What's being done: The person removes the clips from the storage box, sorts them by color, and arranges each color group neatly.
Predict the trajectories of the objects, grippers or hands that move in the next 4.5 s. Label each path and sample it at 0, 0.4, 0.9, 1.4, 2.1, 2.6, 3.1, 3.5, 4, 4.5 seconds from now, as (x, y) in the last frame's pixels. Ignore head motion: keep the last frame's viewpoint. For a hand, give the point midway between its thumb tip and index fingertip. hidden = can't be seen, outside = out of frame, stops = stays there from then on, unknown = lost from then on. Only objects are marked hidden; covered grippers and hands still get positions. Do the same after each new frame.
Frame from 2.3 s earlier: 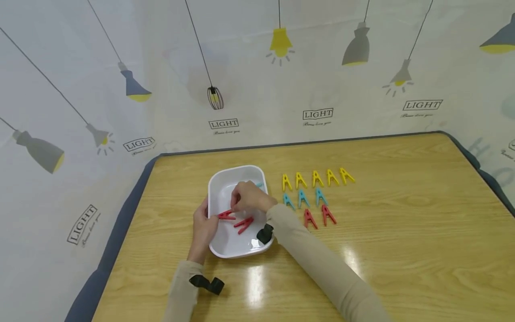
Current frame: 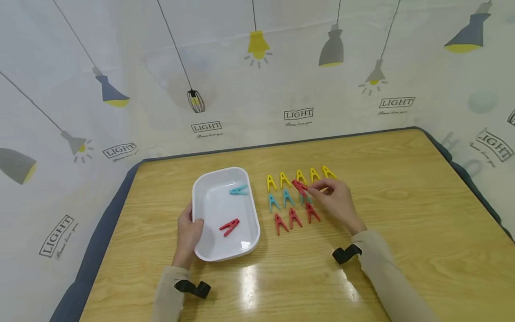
red clothes clip: (300, 188) (319, 193) (325, 201) (327, 205) stops
right hand: (307, 188) (326, 194) (332, 201) (334, 207) (334, 206) (315, 190) (291, 184) (270, 183) (247, 181) (220, 187)

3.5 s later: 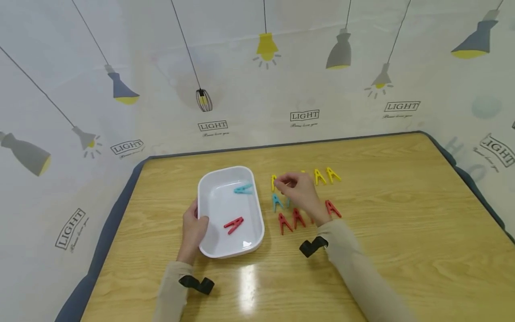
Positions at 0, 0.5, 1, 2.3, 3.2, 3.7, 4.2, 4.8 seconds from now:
red clothes clip: (234, 224) (234, 224) (234, 224) (235, 225) (214, 206) (221, 199) (229, 192) (250, 181)
right hand: (275, 182) (252, 180) (226, 185) (228, 222) (221, 197) (229, 192) (239, 186) (262, 177)

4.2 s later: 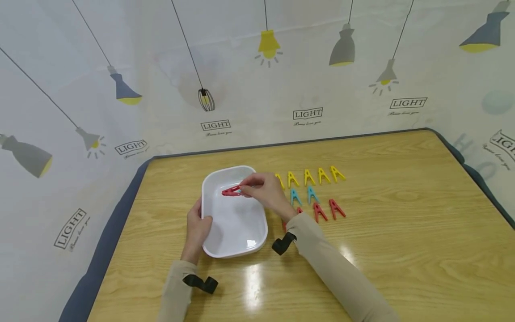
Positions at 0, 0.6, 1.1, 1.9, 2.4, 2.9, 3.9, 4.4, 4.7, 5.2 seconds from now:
red clothes clip: (232, 191) (253, 180) (281, 179) (327, 182) (348, 190) (352, 199) (352, 205) stops
right hand: (242, 186) (265, 176) (291, 175) (335, 180) (354, 188) (358, 201) (356, 210) (357, 208) (355, 198) (337, 184)

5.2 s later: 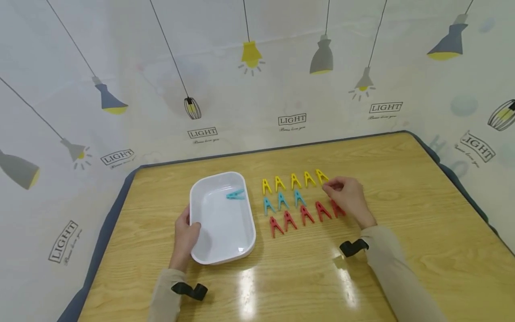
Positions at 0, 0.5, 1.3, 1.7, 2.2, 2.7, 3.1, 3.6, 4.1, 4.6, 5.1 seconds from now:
light blue clothes clip: (236, 194) (236, 194) (236, 194) (236, 194) hidden hidden hidden (222, 198) (219, 200) (215, 194) (209, 180)
right hand: (322, 186) (299, 181) (257, 177) (234, 180) (214, 184) (220, 189) (226, 194) (223, 194) (222, 196) (219, 188) (218, 175)

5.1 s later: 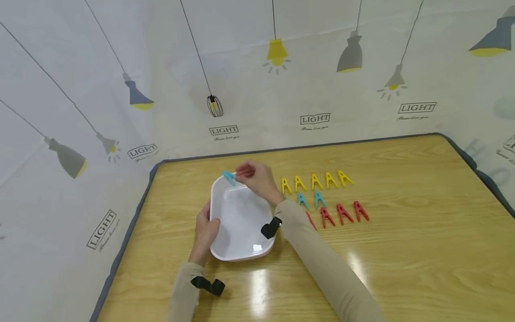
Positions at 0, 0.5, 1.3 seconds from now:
light blue clothes clip: (230, 178) (256, 172) (324, 181)
right hand: (238, 174) (264, 169) (327, 180)

